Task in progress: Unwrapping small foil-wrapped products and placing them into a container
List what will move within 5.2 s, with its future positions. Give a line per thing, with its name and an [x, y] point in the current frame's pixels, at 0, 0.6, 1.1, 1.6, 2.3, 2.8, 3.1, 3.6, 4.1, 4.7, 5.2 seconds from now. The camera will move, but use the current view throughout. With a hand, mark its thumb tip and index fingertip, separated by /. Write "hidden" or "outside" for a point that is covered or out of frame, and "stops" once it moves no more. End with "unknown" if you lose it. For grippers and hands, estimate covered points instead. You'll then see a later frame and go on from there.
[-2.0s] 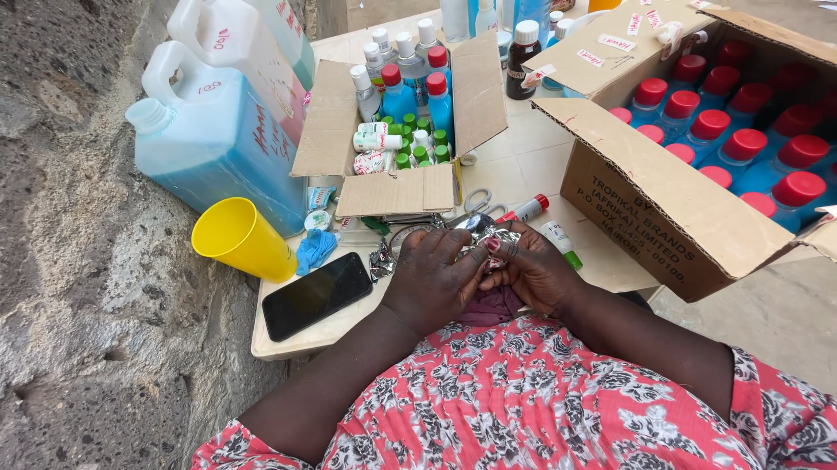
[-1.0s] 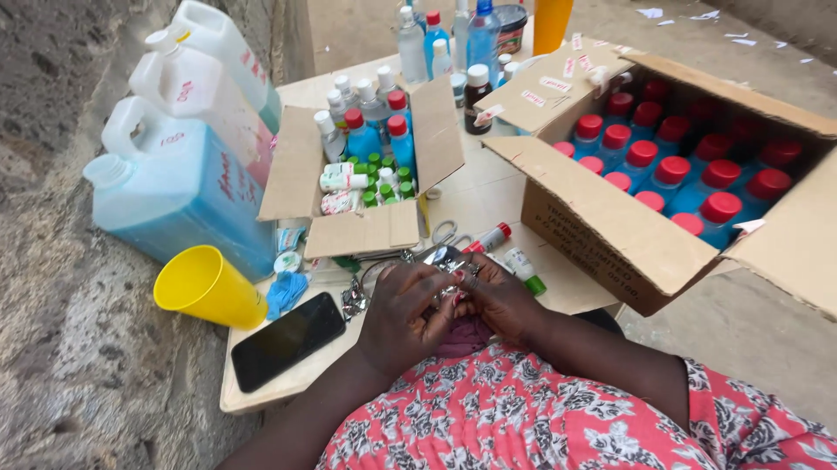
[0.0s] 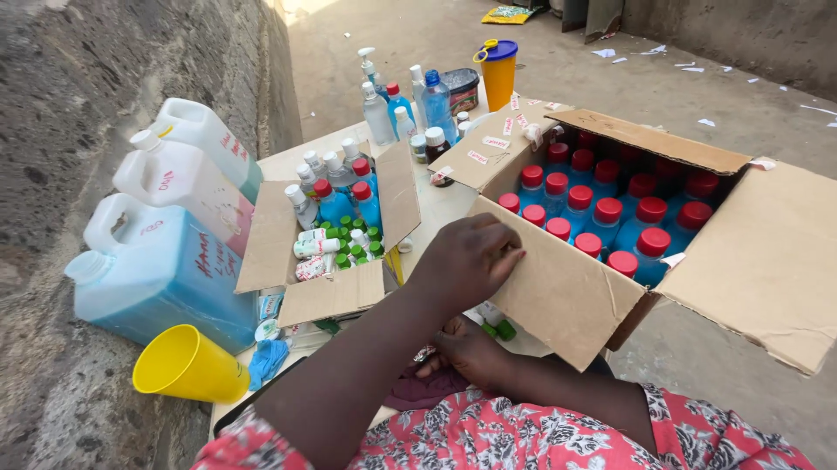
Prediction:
small foil-wrapped product: [424, 355] [420, 347] [428, 347] [425, 347] [421, 347] [415, 338] [415, 343] [423, 338] [414, 348] [406, 365] [399, 363]
white tape strip with red writing: [496, 142] [496, 142] hidden hidden [511, 138] [389, 236] [361, 306] [354, 347] [363, 342] [377, 345] [361, 341]
crumpled foil wrapper with label: hidden [413, 324] hidden hidden hidden [401, 322] [393, 331] [395, 339] [390, 342] [399, 333] [388, 340]
left hand: [518, 254]/[509, 248] [488, 182]/[483, 170] [510, 152]/[499, 147] [554, 134]/[532, 140] [497, 139]/[497, 140] [359, 232]/[360, 234] [344, 310]/[343, 314] [342, 347]/[338, 347] [339, 337]/[340, 340] [354, 339]/[355, 339] [341, 341]/[345, 343]
right hand: [422, 334]/[409, 334] [430, 331]/[418, 320] [430, 329]/[417, 323] [429, 331]/[412, 316] [425, 332]/[410, 319] [424, 320]/[420, 319] [422, 325]/[417, 322] [434, 323]/[423, 320] [424, 330]/[413, 330] [414, 351]/[403, 345] [409, 348]/[407, 347]

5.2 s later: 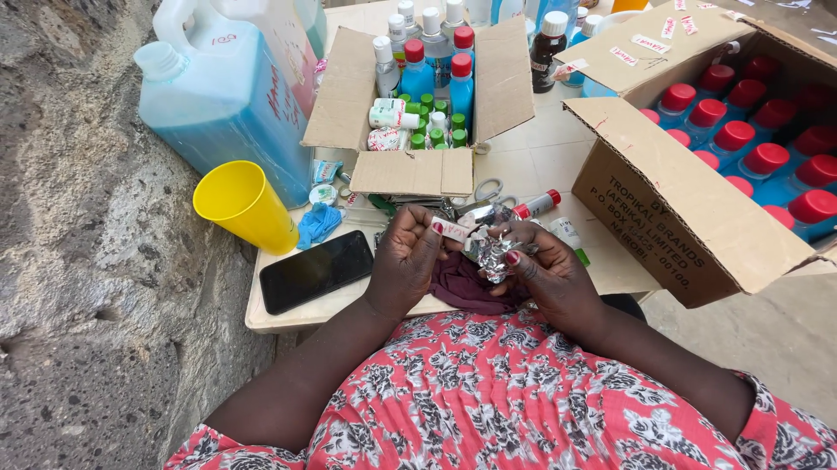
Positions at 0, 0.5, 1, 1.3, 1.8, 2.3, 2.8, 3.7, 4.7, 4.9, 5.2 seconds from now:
small foil-wrapped product: [494, 262] [488, 266] [487, 273] [487, 274] [485, 278] [491, 280] [495, 272] [488, 277] [486, 271] stops
white tape strip with red writing: [452, 231] [467, 238] [463, 240] [461, 240] [457, 240] [406, 208] [402, 204] [471, 243] [463, 239] [465, 247] [469, 243]
crumpled foil wrapper with label: [487, 236] [497, 222] [493, 227] [490, 230] [488, 231] [480, 240] [478, 244] [493, 233] stops
left hand: [435, 225]/[435, 229] [447, 231]/[447, 235] [442, 229]/[442, 234] [438, 228]/[439, 233] [437, 225]/[438, 232] [388, 207]/[388, 210] [389, 206]/[398, 211] [468, 251]/[461, 258] [452, 240]/[450, 247] [458, 249]/[457, 259] [457, 246]/[456, 252]
right hand: [512, 250]/[506, 248] [498, 269]/[487, 259] [498, 266]/[494, 257] [500, 266]/[494, 260] [499, 271]/[491, 262] [507, 274]/[498, 266] [509, 261]/[497, 255] [503, 267]/[492, 257] [500, 263]/[497, 255] [506, 259]/[500, 248] [508, 256]/[501, 253]

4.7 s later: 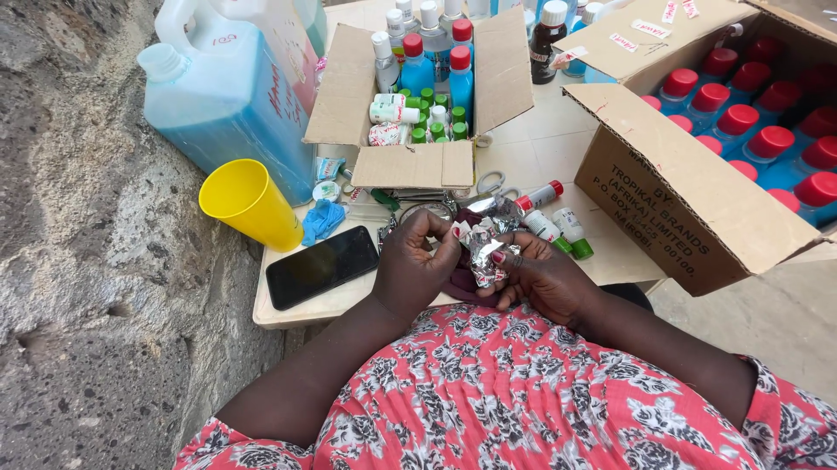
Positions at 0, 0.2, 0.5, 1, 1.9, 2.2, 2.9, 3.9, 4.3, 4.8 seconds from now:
white tape strip with red writing: [462, 231] [465, 239] [468, 235] [448, 233] [492, 287] [495, 290] [489, 271] [464, 234] [486, 244] [495, 250]
left hand: [451, 232]/[449, 239] [457, 241]/[456, 251] [456, 238]/[455, 244] [434, 231]/[426, 234] [491, 287]/[482, 289] [493, 292]/[483, 292] [479, 277]/[470, 281] [451, 232]/[449, 240] [478, 243]/[471, 255] [492, 256]/[483, 258]
right hand: [501, 256]/[497, 247] [506, 251]/[501, 241] [508, 248]/[502, 246] [509, 246]/[503, 246] [510, 238]/[506, 237] [509, 241]/[506, 239] [508, 240]/[501, 242] [501, 247]/[496, 246] stops

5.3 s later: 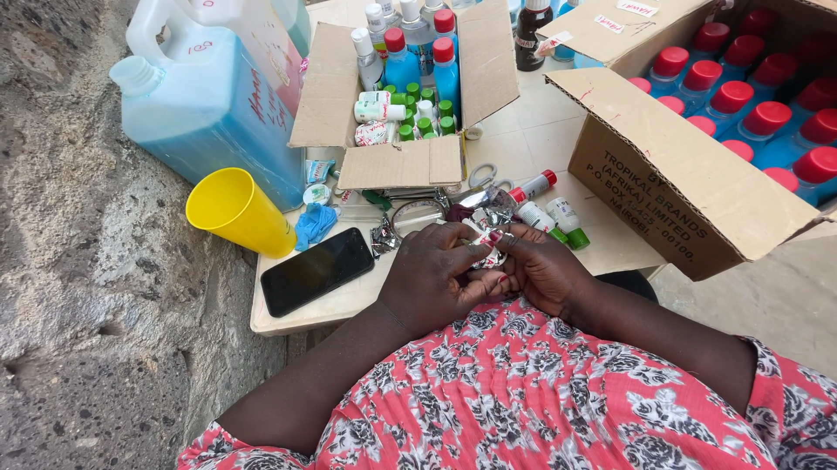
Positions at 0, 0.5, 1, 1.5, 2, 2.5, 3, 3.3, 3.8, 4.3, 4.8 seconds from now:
small foil-wrapped product: [490, 252] [484, 256] [481, 259] [483, 273] [488, 255] [482, 263] [471, 279] [423, 256] [416, 255] [410, 253] [442, 282]
left hand: [495, 274]/[488, 251] [473, 255]/[475, 249] [475, 256]/[471, 238] [476, 270]/[467, 225] [476, 268]/[472, 241] [470, 279]/[471, 261] [465, 289]/[465, 257] [430, 267]/[415, 236] [418, 267]/[408, 237] [413, 263]/[400, 240] [438, 290]/[432, 269]
right hand: [500, 238]/[493, 240] [497, 243]/[488, 237] [494, 249]/[491, 236] [489, 262]/[485, 246] [495, 266]/[499, 245] [488, 276]/[495, 260] [481, 296]/[491, 278] [521, 209]/[514, 199] [514, 199]/[514, 206] [517, 200]/[513, 188] [488, 268]/[492, 256]

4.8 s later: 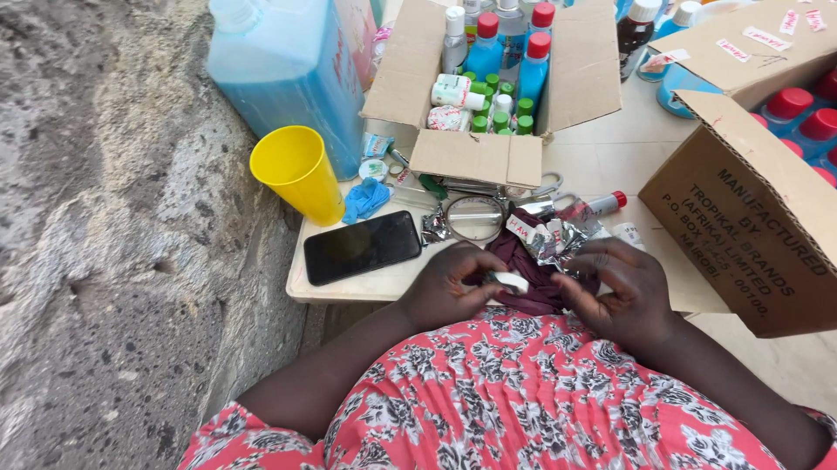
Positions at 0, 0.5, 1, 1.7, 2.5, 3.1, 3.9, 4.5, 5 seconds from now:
small foil-wrapped product: [507, 282] [529, 291] [567, 277] [560, 284] [569, 307] [566, 302] [569, 275] [560, 277] [544, 291]
small silver foil scrap: [435, 227] [435, 227] [437, 228] [498, 260] [529, 269] [529, 264] [529, 289] [536, 286] [533, 283]
left hand: [501, 290]/[500, 267] [507, 292]/[504, 259] [424, 226]/[424, 222] [496, 258]/[489, 249] [533, 249]/[538, 236] [526, 258]/[527, 233] [538, 281]/[538, 270] [541, 283]/[536, 273] [546, 282]/[530, 277]
right hand: [560, 277]/[566, 267] [537, 300]/[543, 282] [587, 260]/[578, 254] [569, 271]/[555, 259] [559, 287]/[561, 283] [559, 283]/[556, 278] [563, 285]/[571, 259] [556, 290]/[566, 262] [543, 291]/[556, 272]

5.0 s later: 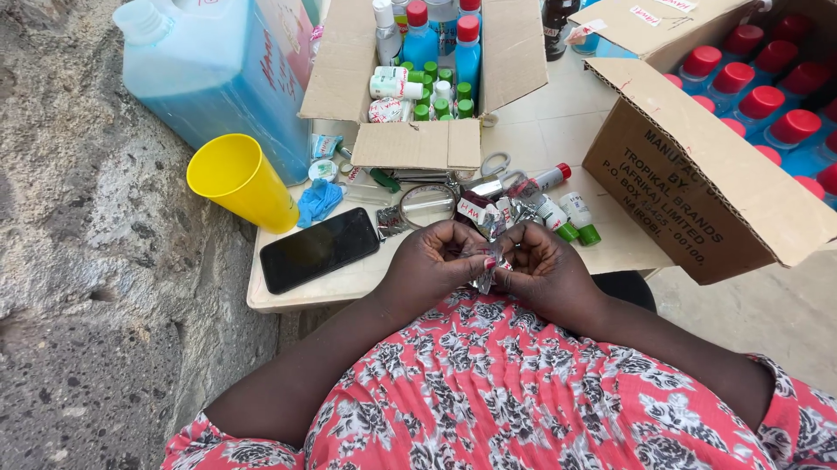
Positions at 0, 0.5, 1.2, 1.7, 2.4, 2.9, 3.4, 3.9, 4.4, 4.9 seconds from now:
small silver foil scrap: [484, 265] [484, 264] [493, 253] [490, 255] [489, 246] [495, 259] [482, 258] [478, 256] [483, 250] [487, 253]
left hand: [488, 263]/[474, 260] [484, 247]/[470, 250] [494, 247]/[475, 246] [491, 247]/[475, 250] [491, 272]/[484, 271] [494, 263]/[495, 256] [484, 268]/[482, 230] [478, 261]/[467, 231] [478, 262]/[470, 235] [480, 270]/[473, 236]

